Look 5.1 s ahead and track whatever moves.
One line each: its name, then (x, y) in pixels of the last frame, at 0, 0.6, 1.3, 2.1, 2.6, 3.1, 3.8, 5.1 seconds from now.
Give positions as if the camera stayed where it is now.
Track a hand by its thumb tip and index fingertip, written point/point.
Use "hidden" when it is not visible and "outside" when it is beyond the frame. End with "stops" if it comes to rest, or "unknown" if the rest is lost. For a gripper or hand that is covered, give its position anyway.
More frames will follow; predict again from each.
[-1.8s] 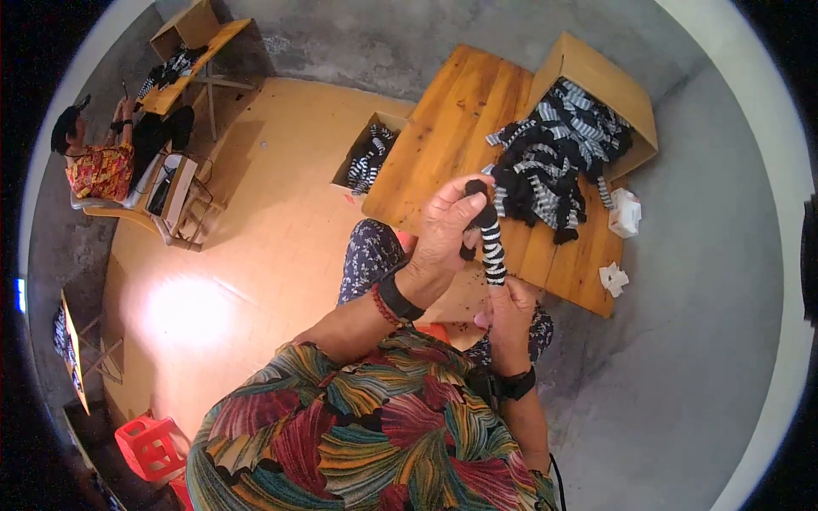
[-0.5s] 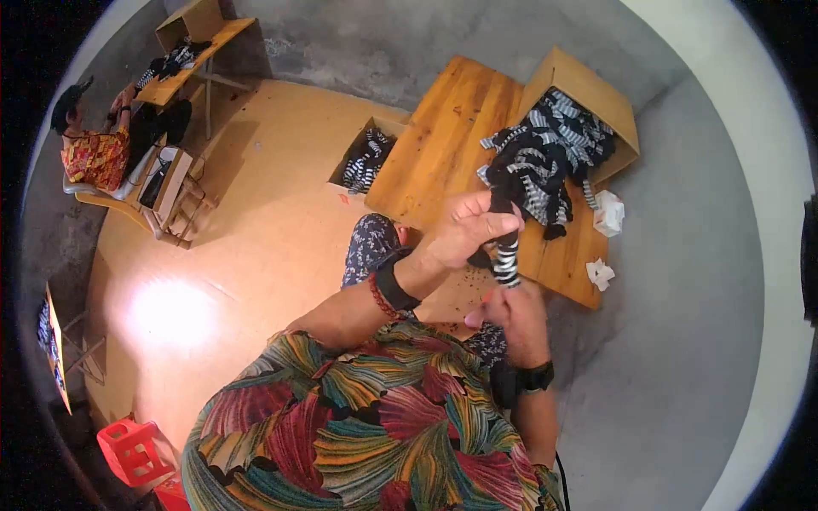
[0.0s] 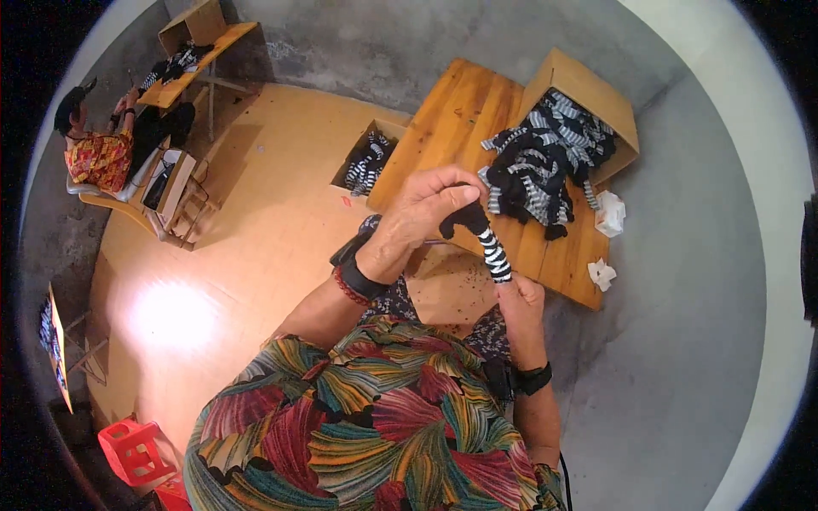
black-and-white striped fabric doll leg: (487, 238) (505, 250) (497, 238) (499, 236) (500, 240) (499, 243) (492, 234) (499, 244)
left hand: (477, 191)/(483, 191) (512, 223)/(507, 224) (492, 201)/(494, 207) (492, 192)/(495, 198) (514, 206)/(516, 214) (501, 211)/(504, 217) (481, 194)/(485, 206) (504, 204)/(505, 212)
right hand: (501, 278)/(498, 290) (512, 283)/(508, 291) (512, 274)/(514, 286) (520, 276)/(518, 286) (493, 278)/(491, 307) (502, 279)/(502, 294) (517, 278)/(524, 291) (499, 277)/(497, 295)

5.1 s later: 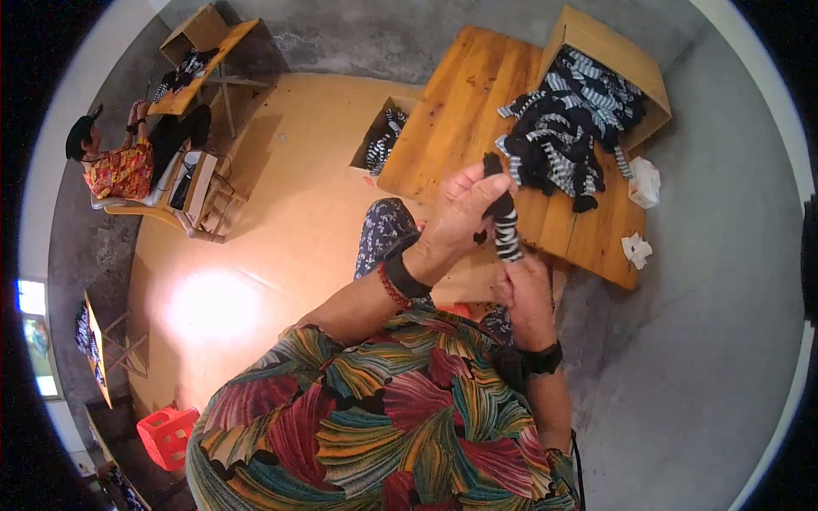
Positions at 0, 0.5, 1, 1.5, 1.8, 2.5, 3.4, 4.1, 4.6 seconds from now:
black-and-white striped fabric doll leg: (504, 220) (453, 185) (504, 254) (497, 267) (482, 258) (499, 251) (466, 217) stops
thin dark stick with gold band: hidden (518, 251) (540, 199) (513, 221) (519, 236) (543, 220) (493, 206) (482, 223) (526, 214)
left hand: (499, 175)/(503, 184) (438, 140)/(442, 154) (516, 210)/(512, 219) (502, 225)/(498, 232) (480, 216)/(476, 221) (449, 210)/(451, 216) (479, 233)/(486, 224) (478, 238)/(480, 224) (478, 240)/(480, 226)
right hand: (510, 255)/(509, 276) (549, 269)/(558, 285) (525, 245)/(524, 239) (495, 269)/(489, 262) (501, 290)/(494, 282) (513, 264)/(501, 259) (480, 255)/(486, 236) (492, 256)/(497, 248) (502, 249)/(499, 249)

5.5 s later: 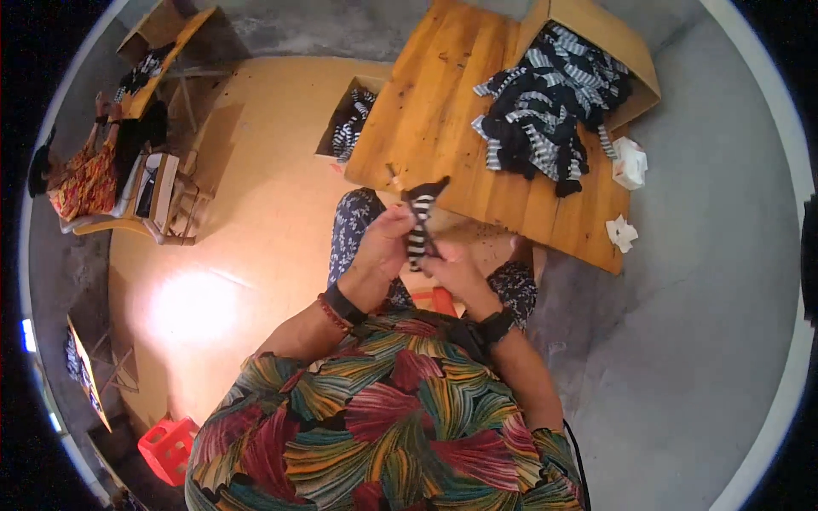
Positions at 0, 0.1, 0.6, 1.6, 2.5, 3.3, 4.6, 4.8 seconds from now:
black-and-white striped fabric doll leg: (419, 220) (398, 218) (331, 117) hidden hidden hidden hidden hidden
thin dark stick with gold band: (414, 215) (421, 217) (564, 136) (476, 181) (510, 184) (496, 191) (472, 203) (491, 201)
black-and-white striped fabric doll leg: hidden hidden hidden (482, 215) (483, 221) (470, 244) (464, 241) (455, 233)
left hand: (411, 217)/(415, 214) (396, 201)/(399, 200) (320, 114)/(318, 107) (491, 190)/(496, 189) (472, 222)/(474, 219) (467, 236)/(471, 234) (453, 243)/(458, 242) (455, 244)/(458, 243)
right hand: (422, 259)/(421, 259) (431, 252)/(432, 255) (553, 162)/(552, 164) (486, 212)/(490, 210) (479, 228)/(477, 223) (481, 243)/(477, 243) (466, 253)/(470, 260) (475, 244)/(474, 247)

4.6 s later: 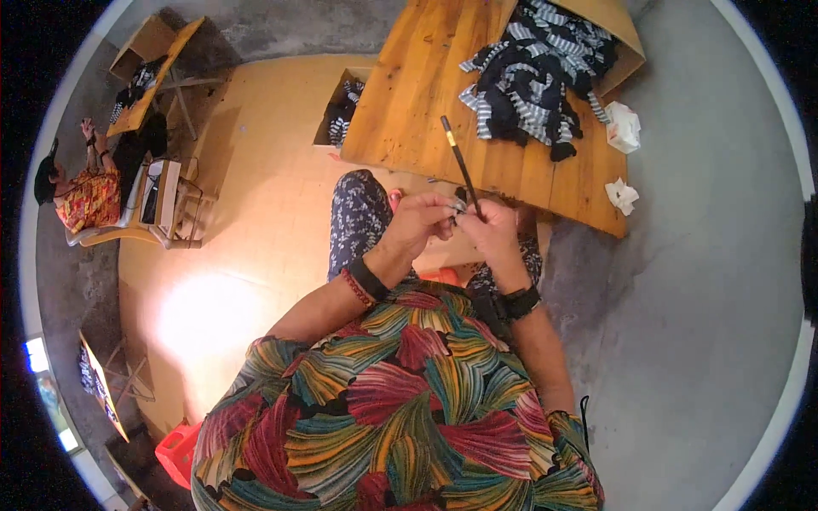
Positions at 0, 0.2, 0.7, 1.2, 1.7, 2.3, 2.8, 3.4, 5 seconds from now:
thin dark stick with gold band: (463, 167) (482, 165) (444, 165) (452, 183) (452, 172) (472, 177) (489, 165) (477, 166) (500, 170)
black-and-white striped fabric doll leg: (459, 206) (450, 199) (443, 211) (453, 218) (454, 220) (451, 211) (452, 223) (455, 231) (453, 213)
left hand: (449, 209)/(454, 209) (450, 209)/(453, 208) (442, 211)/(435, 210) (435, 225)/(441, 222) (446, 228)/(451, 227) (444, 219)/(448, 220) (453, 217)/(455, 216) (450, 224)/(461, 222) (447, 205)/(457, 199)
right hand: (462, 217)/(466, 224) (470, 208)/(470, 212) (455, 213)/(452, 209) (451, 224)/(452, 228) (463, 213)/(461, 212) (460, 230)/(462, 228) (467, 217)/(470, 214) (460, 216)/(462, 207) (471, 205)/(469, 200)

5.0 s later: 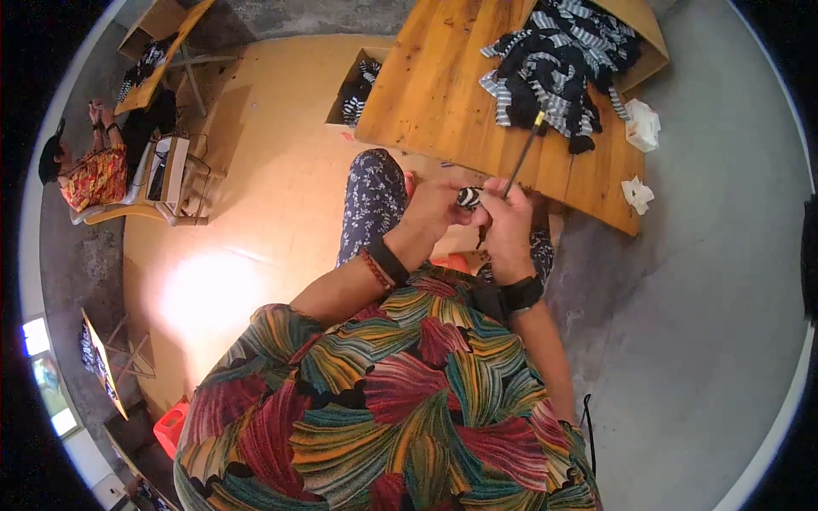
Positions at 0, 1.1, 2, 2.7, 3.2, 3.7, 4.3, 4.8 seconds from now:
thin dark stick with gold band: (521, 158) (517, 164) (499, 159) (505, 164) (504, 160) (515, 176) (537, 173) (540, 163)
black-and-white striped fabric doll leg: (470, 199) (470, 204) (479, 214) (477, 216) (479, 202) (471, 214) (499, 212) (477, 193)
left hand: (464, 191)/(475, 185) (468, 196)/(473, 196) (477, 203)/(486, 196) (476, 209)/(484, 203) (469, 193)/(476, 189) (474, 206)/(483, 198) (491, 238)/(508, 197) (484, 211)/(485, 193)
right hand: (489, 192)/(488, 187) (489, 204)/(490, 190) (488, 217)/(484, 194) (493, 221)/(496, 183) (495, 214)/(505, 182) (487, 224)/(492, 194) (500, 205)/(509, 181) (491, 209)/(505, 173)

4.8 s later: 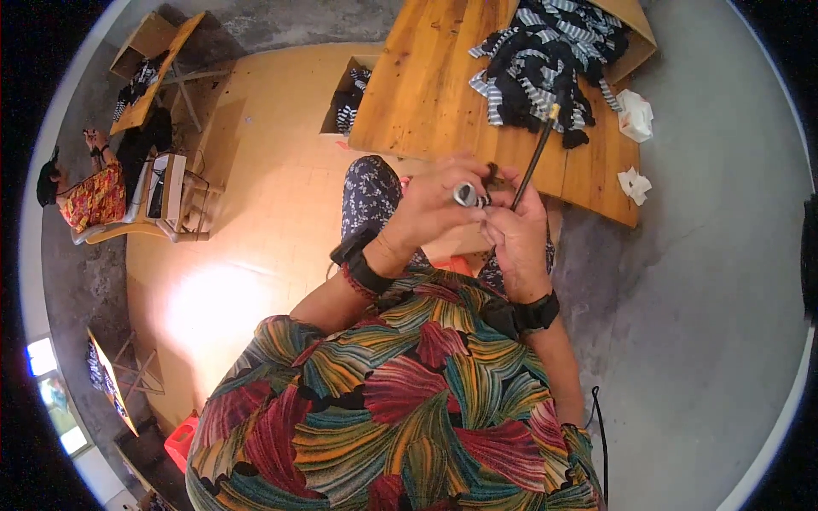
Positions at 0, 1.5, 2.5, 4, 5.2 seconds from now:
thin dark stick with gold band: (533, 161) (464, 185) (447, 177) (457, 177) (482, 193)
black-and-white striped fabric doll leg: (472, 194) (433, 151) (416, 127) (423, 141) (438, 149)
left hand: (480, 212)/(480, 194) (414, 120)/(428, 119) (444, 126)/(442, 153) (407, 100)/(422, 100) (426, 110)/(440, 107)
right hand: (487, 210)/(498, 173) (500, 222)/(507, 228) (459, 199)/(452, 214) (460, 187)/(469, 198) (492, 211)/(500, 221)

